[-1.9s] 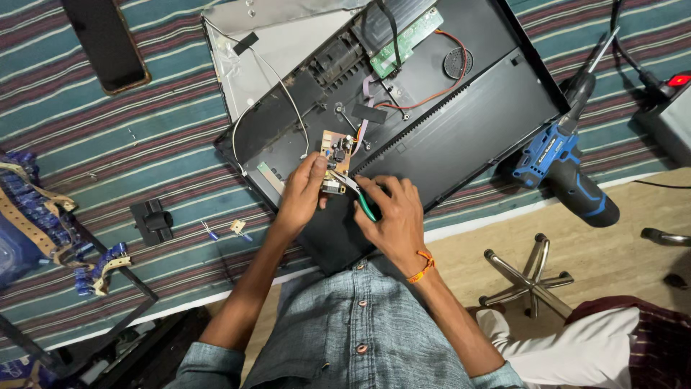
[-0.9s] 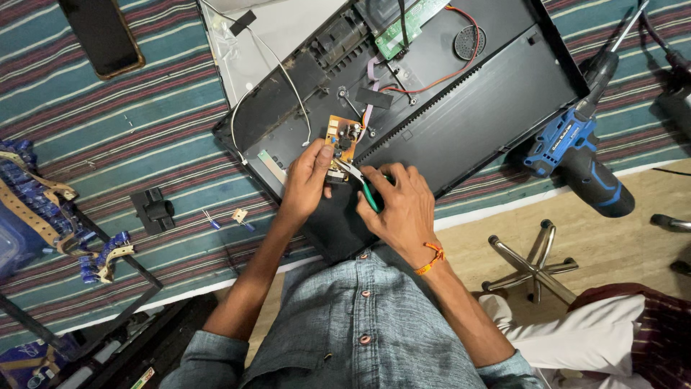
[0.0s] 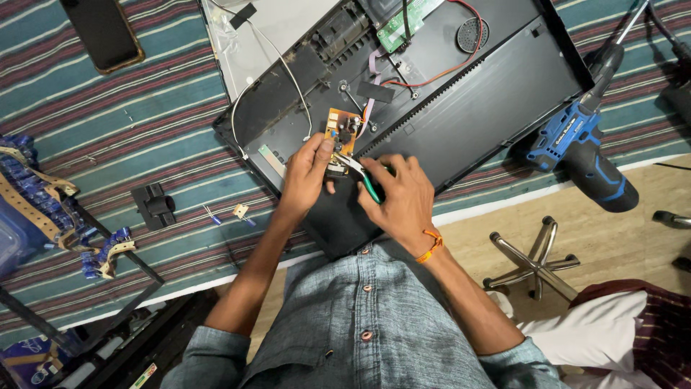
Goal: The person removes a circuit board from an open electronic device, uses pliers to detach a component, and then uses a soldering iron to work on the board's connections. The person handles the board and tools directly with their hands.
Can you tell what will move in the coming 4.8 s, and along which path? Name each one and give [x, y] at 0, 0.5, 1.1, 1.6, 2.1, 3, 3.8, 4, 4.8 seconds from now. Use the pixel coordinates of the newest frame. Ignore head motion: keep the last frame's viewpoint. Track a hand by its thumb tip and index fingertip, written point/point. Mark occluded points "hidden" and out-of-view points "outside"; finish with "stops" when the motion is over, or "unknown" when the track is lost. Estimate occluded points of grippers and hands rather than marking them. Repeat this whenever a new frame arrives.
small orange and green circuit board: [342, 138] [341, 139] [340, 139] [340, 138] [346, 133] [325, 140] [325, 140] [325, 140] [335, 127]
green-handled pliers: [364, 177] [363, 177] [362, 174] [364, 170] [370, 165] [399, 162] [404, 155] [401, 155] [395, 157]
tiny pale electronic component: hidden hidden hidden hidden hidden [296, 168] [239, 118] [203, 142] [197, 152]
left hand: [328, 140]/[338, 154] [328, 140]/[339, 155] [327, 139]/[342, 148] [320, 151]/[338, 146] [329, 145]/[341, 139] [285, 149]/[288, 150] [248, 121]/[241, 110] [205, 135]/[197, 125] [351, 147]/[329, 127]
right hand: [361, 186]/[364, 160] [362, 185]/[361, 160] [363, 188]/[359, 161] [366, 182]/[363, 157] [369, 173]/[368, 151] [390, 168]/[400, 147] [394, 161]/[403, 141] [393, 162]/[402, 141] [378, 166]/[382, 151]

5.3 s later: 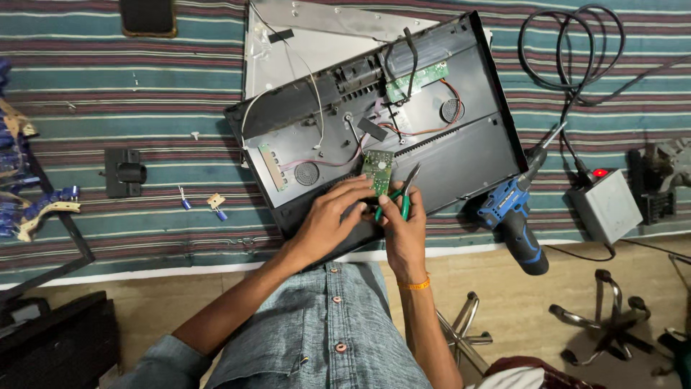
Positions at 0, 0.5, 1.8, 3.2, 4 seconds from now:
translucent plastic sheet: hidden hidden [386, 166] [389, 181] hidden
left hand: [364, 207]/[372, 188] [363, 196]/[358, 179] [354, 143]/[356, 135] [405, 145]/[412, 135] [395, 116]/[400, 103]
right hand: [384, 197]/[393, 185] [380, 204]/[391, 189] [380, 209]/[389, 193] [383, 211]/[409, 195] [377, 213]/[418, 175]

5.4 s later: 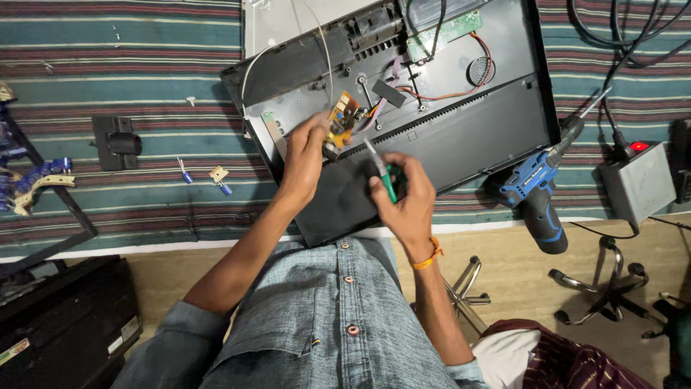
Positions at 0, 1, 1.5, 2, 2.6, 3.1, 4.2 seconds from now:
small orange and green circuit board: [342, 122] [348, 117] [348, 120] [346, 120] [351, 119] [360, 119] [358, 128]
green-handled pliers: [382, 171] [393, 119] [378, 109] [367, 108] [373, 114] [402, 126] [399, 138]
left hand: [327, 122]/[346, 120] [349, 118]/[352, 117] [350, 123]/[353, 122] [350, 124]/[354, 121] [347, 111]/[355, 110] [352, 110]/[361, 105] [359, 120]/[368, 118]
right hand: [375, 179]/[387, 160] [402, 128]/[387, 104] [398, 115]/[379, 99] [388, 113]/[380, 99] [386, 118]/[379, 101] [405, 134]/[399, 112] [402, 145]/[399, 127]

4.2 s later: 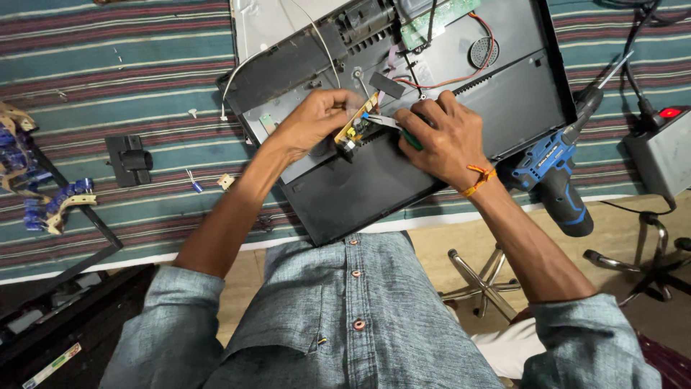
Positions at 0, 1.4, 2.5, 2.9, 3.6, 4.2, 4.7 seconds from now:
small orange and green circuit board: [358, 122] [359, 128] [360, 135] [362, 141] stops
green-handled pliers: [401, 129] [389, 139] [394, 139] [388, 149] [382, 151] [377, 137] [374, 135]
translucent plastic sheet: [354, 107] [348, 118] [346, 123] [346, 126] hidden hidden hidden
left hand: [359, 114]/[369, 110] [348, 127]/[361, 111] [351, 124]/[360, 120] [344, 120]/[362, 121] [347, 142]/[355, 130] [351, 137]/[360, 125] [350, 132]/[362, 122]
right hand: [405, 136]/[398, 117] [390, 153]/[392, 131] [397, 154]/[393, 127] [392, 167]/[393, 141] [393, 169]/[386, 140] [399, 146]/[386, 127] [391, 146]/[381, 124]

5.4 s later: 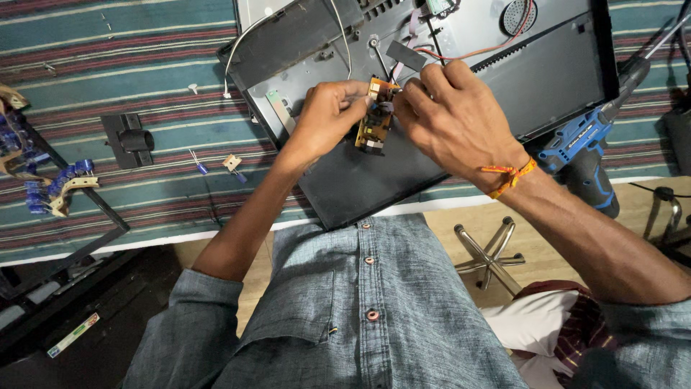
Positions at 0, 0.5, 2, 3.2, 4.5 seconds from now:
right hand: [418, 123]/[411, 96] [410, 108]/[409, 96] [413, 113]/[412, 95] [405, 129]/[411, 105] [418, 121]/[409, 104]

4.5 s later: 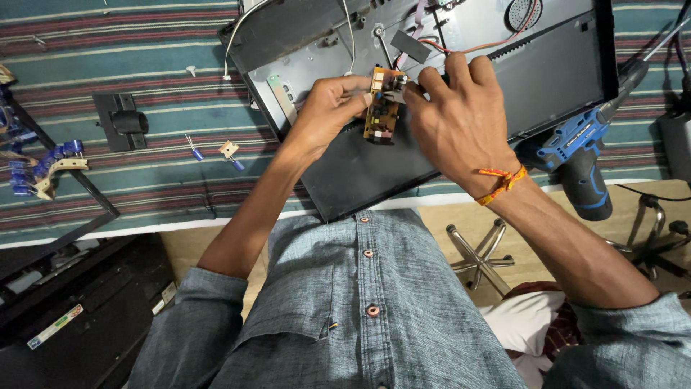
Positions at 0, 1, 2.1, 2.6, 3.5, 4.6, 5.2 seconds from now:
small orange and green circuit board: [384, 105] [385, 105] [375, 104] [378, 109] [391, 120] [370, 113] [368, 99]
green-handled pliers: [399, 98] [399, 99] [406, 103] [415, 115] [418, 128] [413, 119] [390, 105]
translucent plastic sheet: hidden hidden [368, 85] [370, 89] [379, 104] [355, 92] [342, 90]
left hand: [370, 97]/[382, 85] [369, 99]/[384, 85] [370, 87]/[377, 84] [372, 97]/[381, 92] [374, 115]/[373, 109] [361, 103]/[369, 93] [357, 90]/[360, 82]
right hand: [421, 109]/[413, 92] [417, 114]/[415, 94] [416, 118]/[414, 100] [417, 122]/[416, 103] [419, 136]/[422, 118] [408, 125]/[419, 109] [356, 128]/[397, 101]

